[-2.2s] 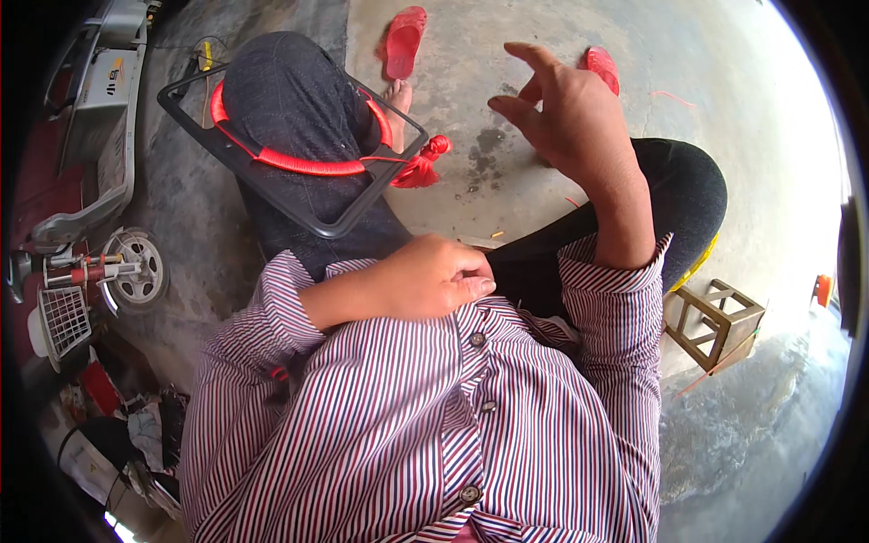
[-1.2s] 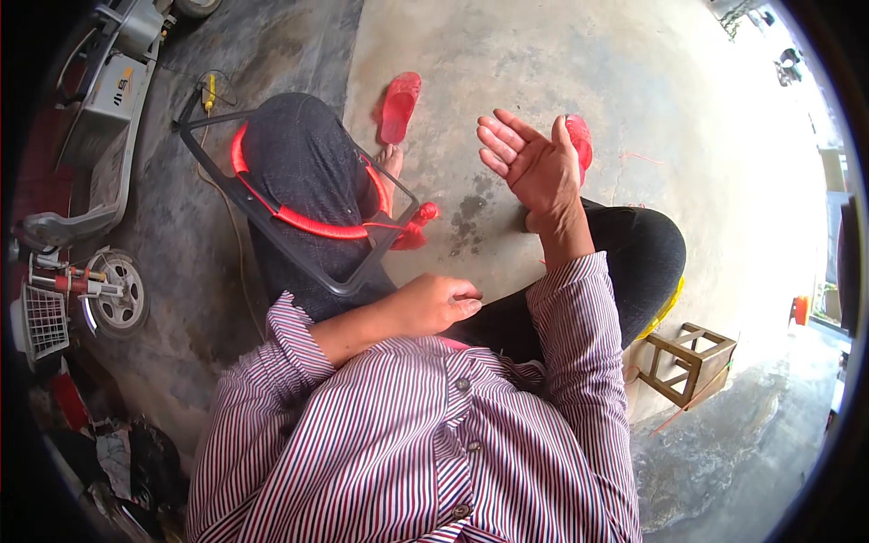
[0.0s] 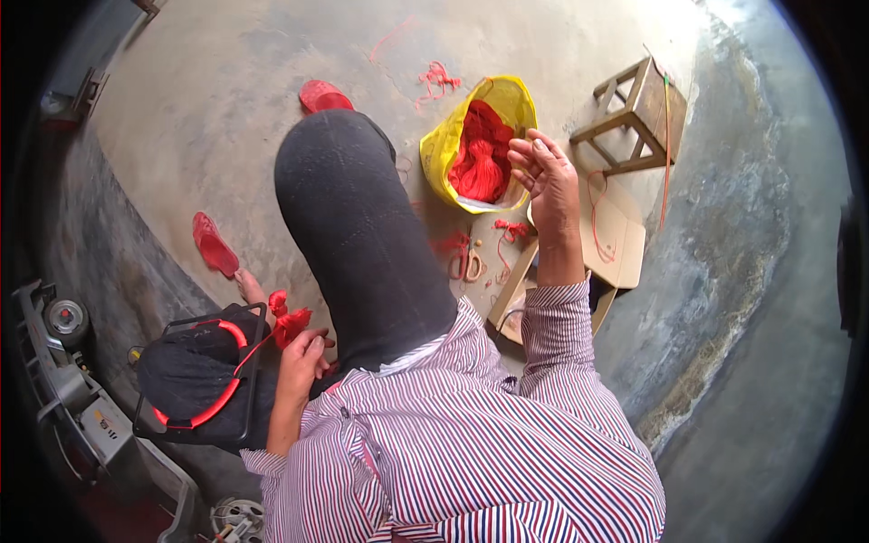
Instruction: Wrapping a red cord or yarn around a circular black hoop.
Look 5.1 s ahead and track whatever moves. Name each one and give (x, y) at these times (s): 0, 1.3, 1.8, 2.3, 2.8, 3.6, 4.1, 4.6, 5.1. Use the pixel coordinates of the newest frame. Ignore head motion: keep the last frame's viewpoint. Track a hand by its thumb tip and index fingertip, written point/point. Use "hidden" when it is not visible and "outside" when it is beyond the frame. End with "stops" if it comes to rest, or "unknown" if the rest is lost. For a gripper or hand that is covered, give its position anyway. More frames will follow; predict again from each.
small tangle of red cord scraps: (437, 79) (437, 79) (437, 79) (437, 79) (437, 79) (437, 79) (442, 81) (424, 83) (291, 34)
left hand: (319, 338)/(327, 333) (305, 334)/(310, 336) (305, 333)/(310, 333) (315, 334)/(322, 337) (316, 335)/(322, 332) (303, 342)/(315, 342) (309, 351)/(318, 350) (313, 341)/(324, 340) (329, 318)/(334, 313)
right hand: (537, 143)/(531, 131) (424, 299)/(428, 278) (411, 300)/(423, 276) (418, 303)/(423, 287) (413, 281)/(415, 268) (421, 81)/(427, 79) (437, 97)/(445, 91) (420, 82)/(423, 82) (308, 6)/outside

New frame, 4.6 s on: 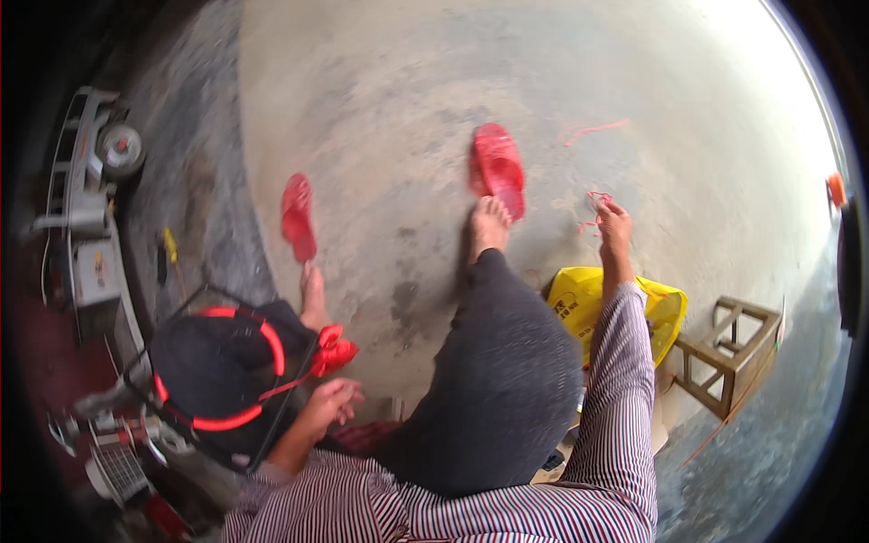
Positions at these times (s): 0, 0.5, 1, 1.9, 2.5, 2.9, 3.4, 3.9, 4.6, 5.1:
small tangle of red cord scraps: (599, 204) (563, 133) (346, 346) (328, 408) (323, 398) (324, 419) (312, 426) (300, 433) (301, 432) (266, 466)
left hand: (350, 386)/(358, 387) (381, 393)/(386, 384) (365, 454)/(369, 435) (318, 404)/(322, 372) (317, 384)/(333, 380) (331, 424)/(340, 411) (333, 430)/(339, 415) (301, 423)/(296, 420) (295, 407)/(289, 407) (267, 442)/(258, 445)
right hand: (596, 201)/(597, 200) (614, 127)/(600, 93) (333, 309)/(351, 297) (316, 388)/(334, 375) (317, 352)/(276, 352) (317, 354)/(274, 359) (299, 360)/(297, 354) (308, 347)/(298, 345) (323, 414)/(285, 383) (330, 418)/(303, 395)

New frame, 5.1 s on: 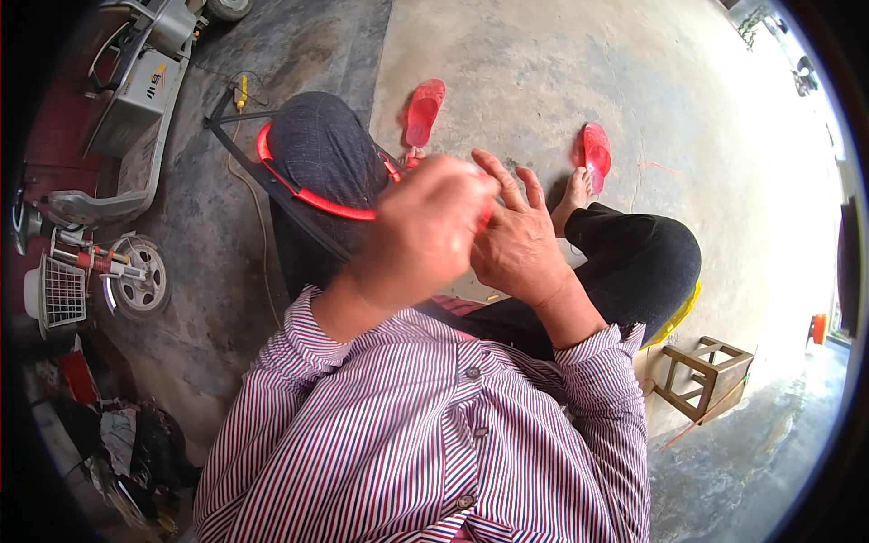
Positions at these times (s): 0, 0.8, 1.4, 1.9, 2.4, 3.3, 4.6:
small tangle of red cord scraps: (485, 210) (524, 231) (472, 151) (485, 173) (497, 165) (521, 246) (499, 219)
left hand: (472, 199)/(488, 186) (516, 225)/(519, 219) (460, 142)/(463, 137) (525, 211)/(531, 205) (481, 172)/(487, 165) (523, 251)/(526, 250) (489, 204)/(494, 205)
right hand: (473, 240)/(460, 207) (462, 258)/(444, 236) (457, 253)/(454, 221) (600, 155)/(520, 139) (630, 155)/(529, 129) (588, 156)/(498, 157) (481, 246)/(475, 188)

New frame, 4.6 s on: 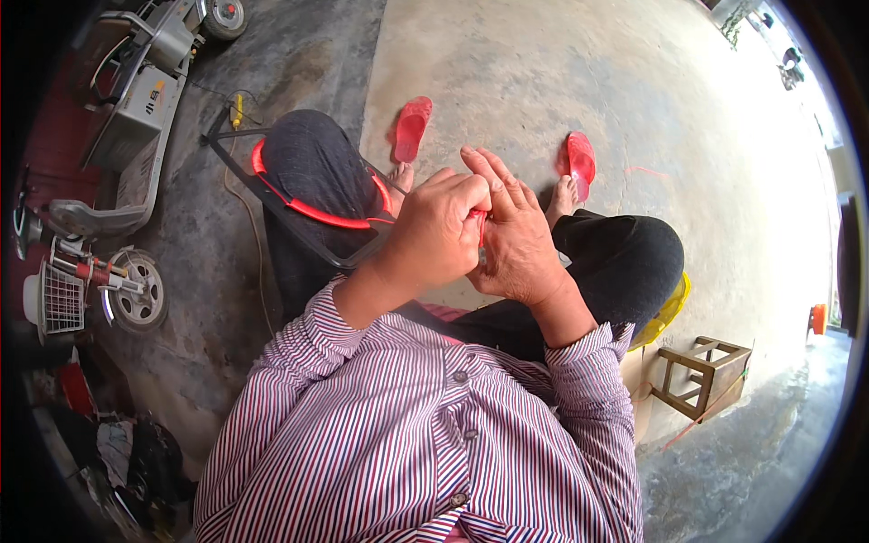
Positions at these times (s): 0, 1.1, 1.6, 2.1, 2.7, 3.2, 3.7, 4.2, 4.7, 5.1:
black square frame with red-wrapped hoop: (318, 178) (318, 178) (318, 178) (318, 178) (318, 178) (338, 149) (339, 141) (325, 137) (328, 168) (371, 179)
bundle of red cord: (413, 237) (413, 237) (413, 237) (413, 237) (413, 237) (432, 206) (441, 207) (416, 269) (390, 305) (390, 316)
small tangle of red cord scraps: (481, 224) (471, 202) (530, 168) (603, 223) stops
left hand: (469, 209)/(473, 210) (466, 199)/(473, 194) (473, 226)/(492, 209) (297, 188)/(284, 154) (328, 211)/(318, 175) (330, 241)/(326, 199) (330, 238)/(316, 195) (320, 232)/(296, 194) (326, 267)/(300, 224) (384, 285)/(400, 246)
right hand: (464, 251)/(457, 195) (451, 250)/(452, 214) (532, 165)/(524, 163) (668, 220)/(675, 218) (542, 92)/(538, 84) (442, 195)/(452, 194) (455, 180)/(446, 185) (458, 250)/(450, 235) (416, 322)/(403, 306) (405, 344)/(390, 327)

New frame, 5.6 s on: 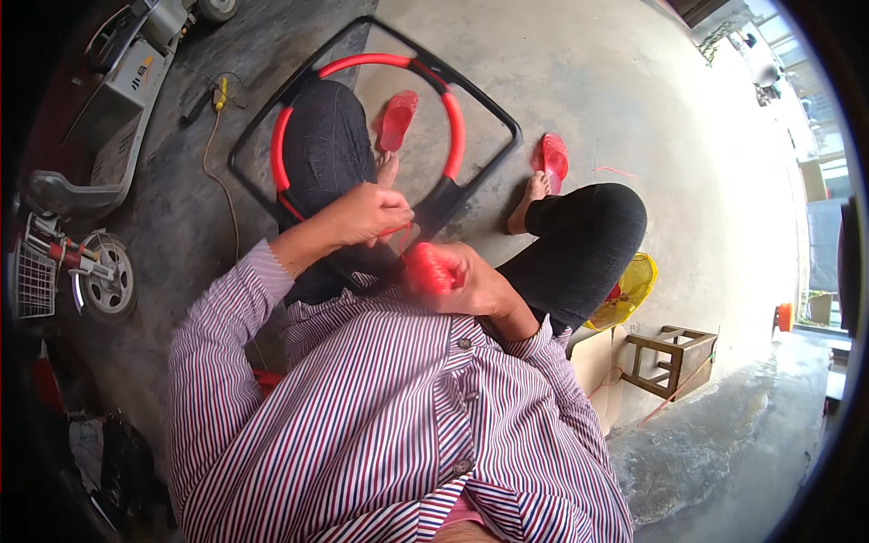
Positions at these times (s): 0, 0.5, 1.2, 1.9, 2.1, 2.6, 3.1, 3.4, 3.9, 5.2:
black square frame with red-wrapped hoop: (368, 147) (351, 179) (369, 184) (381, 187) (389, 190) (379, 184) stops
bundle of red cord: (430, 270) (523, 262) (579, 286) (458, 185) (484, 171) (438, 188) (438, 188) (512, 235) (636, 294) (517, 263)
left hand: (409, 221)/(403, 233) (419, 213)/(422, 229) (434, 225)/(435, 242) (447, 247)/(440, 238) (448, 241)/(443, 235) (450, 235)/(447, 241) (451, 232)/(449, 239) (449, 230)/(446, 240) (446, 227)/(452, 223) (446, 222)/(451, 229)
right hand: (421, 308)/(417, 289) (562, 250)/(554, 239) (621, 285)/(607, 279) (484, 197)/(472, 175) (459, 218)/(445, 193) (474, 254)/(475, 239) (450, 255)/(468, 220) (551, 243)/(538, 214) (678, 277)/(670, 268) (505, 259)/(501, 241)

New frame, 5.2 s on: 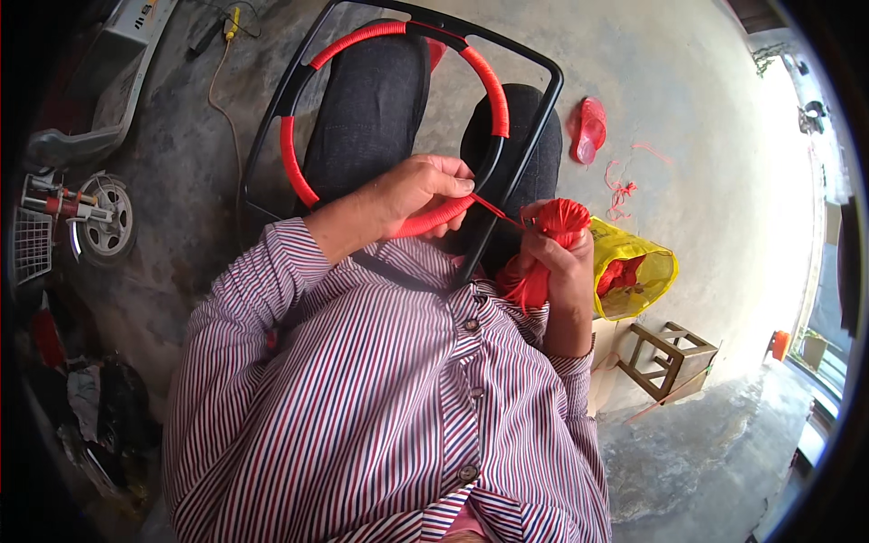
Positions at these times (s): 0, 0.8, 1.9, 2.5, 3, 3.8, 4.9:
black square frame with red-wrapped hoop: (394, 129) (368, 131) (384, 135) (384, 136) (389, 126) (383, 129) (383, 131)
bundle of red cord: (546, 247) (586, 282) (531, 249) (488, 236) (424, 175) (530, 195) (556, 224)
left hand: (470, 182)/(474, 190) (446, 174)/(454, 187) (464, 183)/(469, 197) (455, 157)/(480, 170) (441, 182)/(433, 153) (428, 166)/(433, 157) (461, 170)/(472, 159)
right hand: (531, 236)/(530, 215) (596, 286)/(588, 238) (521, 231)/(524, 226) (483, 248)/(489, 180) (447, 201)/(459, 142) (525, 201)/(562, 181) (541, 241)/(562, 197)

